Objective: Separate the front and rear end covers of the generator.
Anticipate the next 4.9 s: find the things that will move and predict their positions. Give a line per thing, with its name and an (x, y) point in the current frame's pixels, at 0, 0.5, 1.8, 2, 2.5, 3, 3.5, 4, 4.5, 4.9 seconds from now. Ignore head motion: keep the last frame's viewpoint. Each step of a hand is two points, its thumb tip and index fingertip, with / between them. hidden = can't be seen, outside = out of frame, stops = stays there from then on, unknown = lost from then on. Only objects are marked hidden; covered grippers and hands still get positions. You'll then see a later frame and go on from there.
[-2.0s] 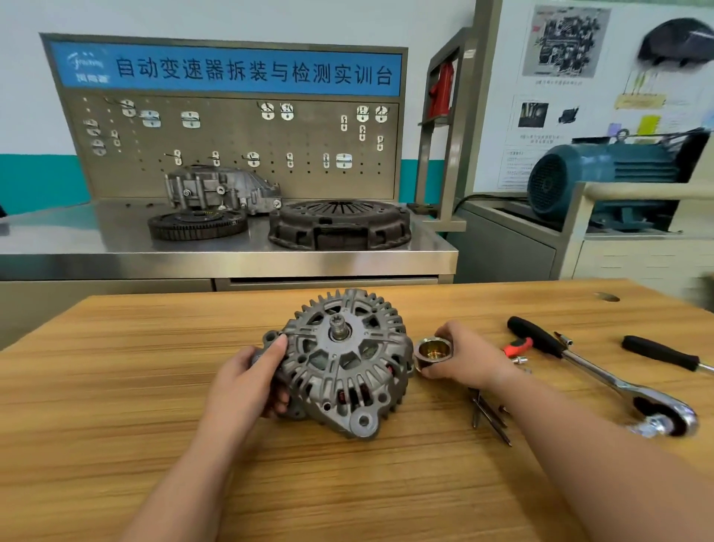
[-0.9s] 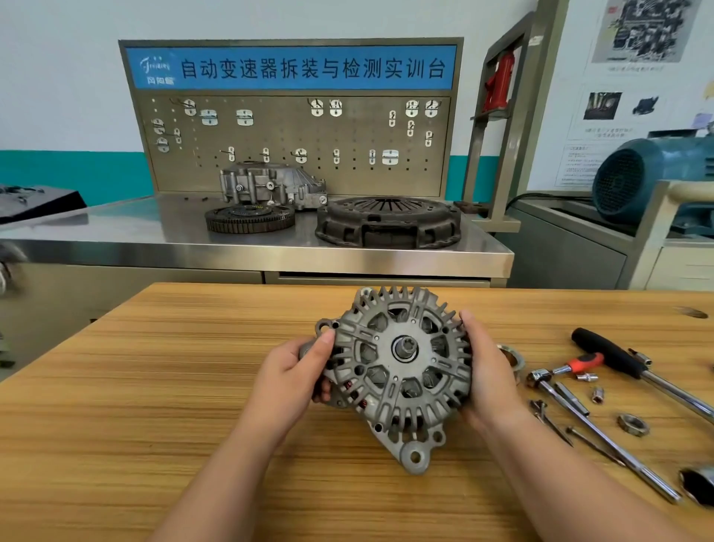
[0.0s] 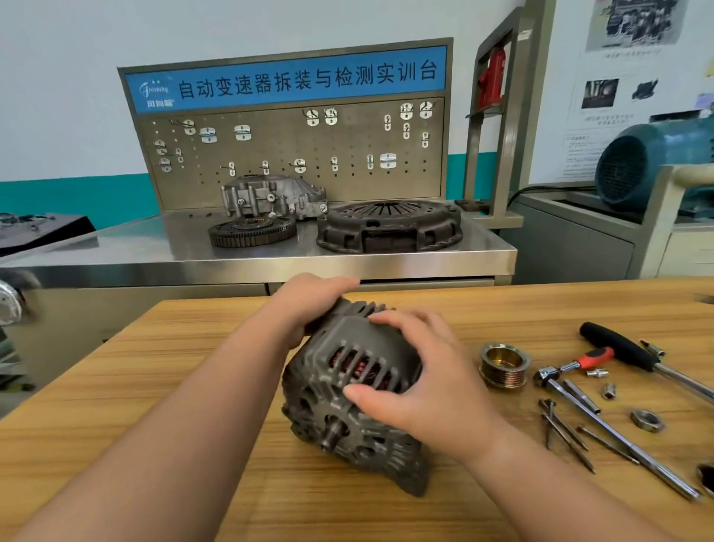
generator front end cover: (348, 411) (313, 450) (363, 495) (406, 446) (404, 424) (386, 462) (369, 468) (371, 472) (365, 480) (365, 468)
generator rear end cover: (357, 315) (325, 367) (359, 397) (407, 367) (406, 351) (375, 367) (372, 360) (368, 356) (371, 345) (374, 362)
stator ring with copper windings: hidden hidden hidden hidden hidden (377, 437) (368, 438) (367, 435) stops
left hand: (362, 278)/(350, 304) (280, 333)/(269, 351) (269, 379)/(283, 372) (335, 337)/(346, 337) (340, 322)/(335, 334) (303, 345)/(311, 354) (285, 325)/(301, 331) (281, 333)/(308, 328) (268, 304)/(298, 298) (282, 336)/(310, 332)
right hand: (350, 398)/(363, 318) (310, 506)/(311, 383) (416, 364)/(387, 344) (460, 343)/(437, 320) (449, 327)/(441, 334) (383, 440)/(403, 304) (379, 445)/(396, 314) (372, 423)/(393, 308) (378, 436)/(402, 307) (376, 436)/(394, 319)

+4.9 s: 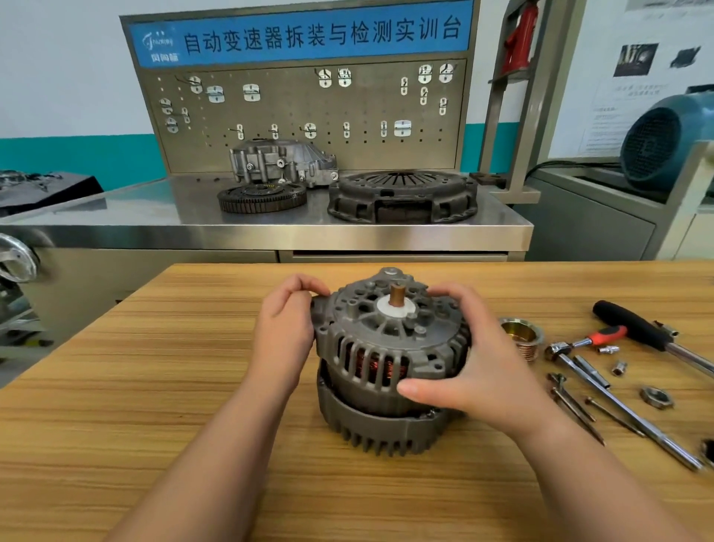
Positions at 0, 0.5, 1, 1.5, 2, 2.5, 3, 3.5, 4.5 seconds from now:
generator front end cover: (382, 428) (376, 430) (357, 425) (340, 434) (349, 425) (363, 394) (365, 389) (369, 392) (361, 390)
generator rear end cover: (393, 330) (387, 335) (382, 326) (372, 336) (358, 329) (375, 308) (375, 311) (377, 312) (355, 294)
stator ring with copper windings: (379, 398) (370, 403) (356, 394) (343, 405) (344, 390) (367, 363) (370, 362) (371, 365) (359, 365)
long through bolt: hidden hidden hidden hidden (550, 437) (550, 437) (550, 437) (519, 392) hidden
left hand: (299, 301)/(328, 298) (298, 309)/(325, 302) (287, 277)/(316, 272) (281, 287)/(311, 284) (298, 285)/(305, 289) (346, 331)/(328, 286) (341, 327)/(320, 292) (337, 326)/(318, 293) (260, 282)/(276, 261)
right hand: (397, 399)/(416, 287) (390, 408)/(414, 300) (389, 415)/(417, 300) (377, 417)/(401, 306) (376, 387)/(406, 278) (411, 341)/(421, 292) (510, 497)/(496, 424) (516, 385)/(521, 383) (405, 238)/(386, 246)

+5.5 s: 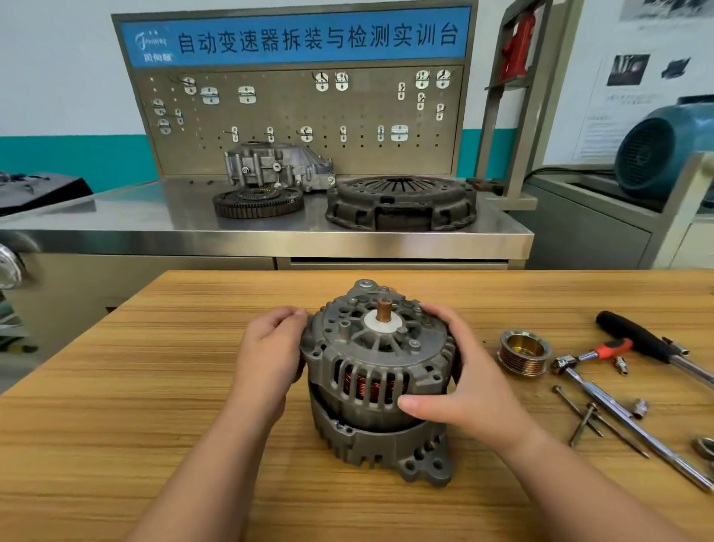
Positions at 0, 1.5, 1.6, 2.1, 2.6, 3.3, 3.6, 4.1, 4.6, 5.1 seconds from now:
generator front end cover: (377, 445) (379, 407) (385, 404) (382, 389) (357, 372) (366, 337) (365, 332) (470, 345) (499, 324) (499, 321)
generator rear end cover: (379, 346) (450, 366) (446, 365) (433, 359) (426, 367) (431, 363) (426, 372) (493, 438) (495, 408) (494, 401)
stator ring with copper windings: (370, 416) (419, 377) (424, 380) (411, 353) (400, 361) (403, 346) (400, 348) (489, 406) (494, 372) (495, 373)
left hand: (301, 311)/(319, 327) (418, 287)/(401, 265) (431, 334)/(394, 293) (419, 347)/(372, 299) (383, 330)/(340, 271) (344, 393)/(344, 301) (364, 299)/(362, 267) (509, 360)/(485, 318) (391, 274)/(396, 306) (489, 354)/(466, 267)
right hand: (398, 415)/(412, 305) (443, 317)/(431, 278) (435, 304)/(432, 290) (386, 272)/(395, 278) (393, 275)/(400, 281) (438, 281)/(447, 287) (437, 302)/(449, 300) (557, 371)/(544, 388) (590, 298)/(570, 311) (548, 281)/(507, 291)

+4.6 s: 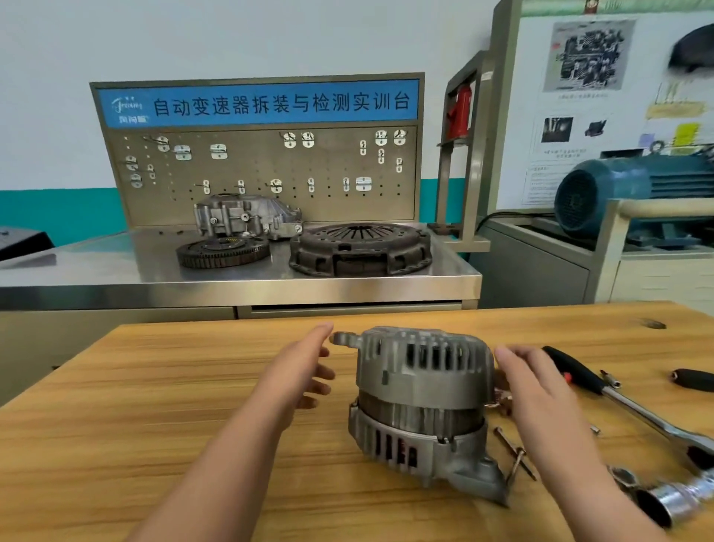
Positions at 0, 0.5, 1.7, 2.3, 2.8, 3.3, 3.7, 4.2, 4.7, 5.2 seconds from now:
generator front end cover: (424, 367) (423, 364) (359, 370) (317, 299) (243, 326) (233, 381) (221, 388) stops
generator rear end cover: (422, 453) (422, 445) hidden (343, 513) (343, 513) (343, 513) (343, 513) (354, 517) (345, 532) (345, 532)
stator ring with copper windings: (421, 416) (422, 417) hidden (347, 449) stops
pair of long through bolts: hidden hidden hidden hidden hidden hidden outside outside outside (565, 495)
left hand: (330, 321)/(338, 353) (410, 398)/(399, 312) (349, 482)/(344, 350) (276, 287)/(281, 259) (180, 312)/(258, 340) (183, 376)/(233, 418) (221, 405)/(221, 416) outside (334, 480)/(293, 407) (358, 484)/(318, 372)
right hand: (498, 338)/(486, 351) (462, 324)/(440, 333) (415, 349)/(378, 321) (366, 239)/(347, 262) (327, 330)/(322, 290) (396, 305)/(380, 300) (504, 258)/(477, 267) outside (493, 451)/(486, 450) (370, 480)/(365, 391)

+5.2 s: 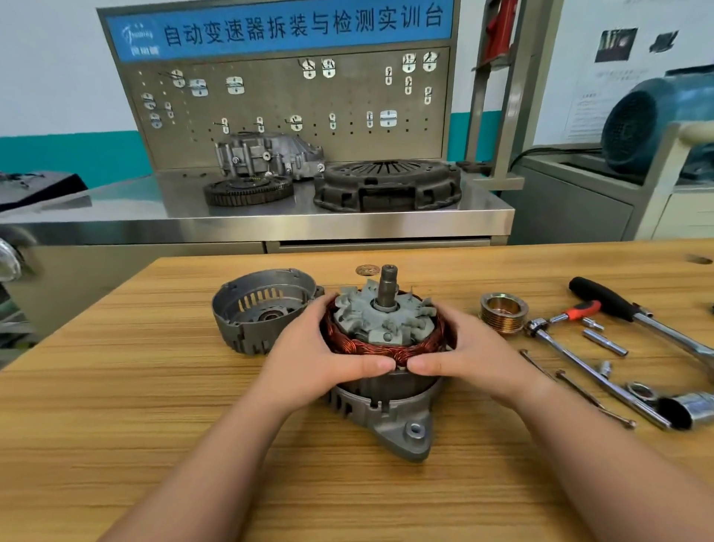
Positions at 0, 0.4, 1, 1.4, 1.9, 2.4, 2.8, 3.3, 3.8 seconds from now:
stator ring with copper windings: (386, 352) (378, 352) (383, 354) (386, 329) (209, 340) (120, 491) (130, 504) (136, 501) (156, 381)
rotor with fan and shaft: (385, 314) (375, 318) (382, 317) (384, 290) (209, 290) (115, 416) (111, 437) (140, 432) (175, 265)
left hand: (395, 375)/(351, 289) (382, 373)/(346, 288) (390, 397)/(343, 263) (392, 363)/(347, 234) (181, 390)/(156, 220) outside/(56, 367) outside/(67, 383) outside/(65, 385) (166, 412)/(102, 325)
right hand: (405, 374)/(398, 305) (401, 369)/(391, 296) (413, 388)/(393, 303) (417, 348)/(397, 270) (237, 363)/(236, 274) (143, 515)/(136, 395) (30, 401)/(161, 359) (133, 373)/(176, 372) (125, 187)/(181, 185)

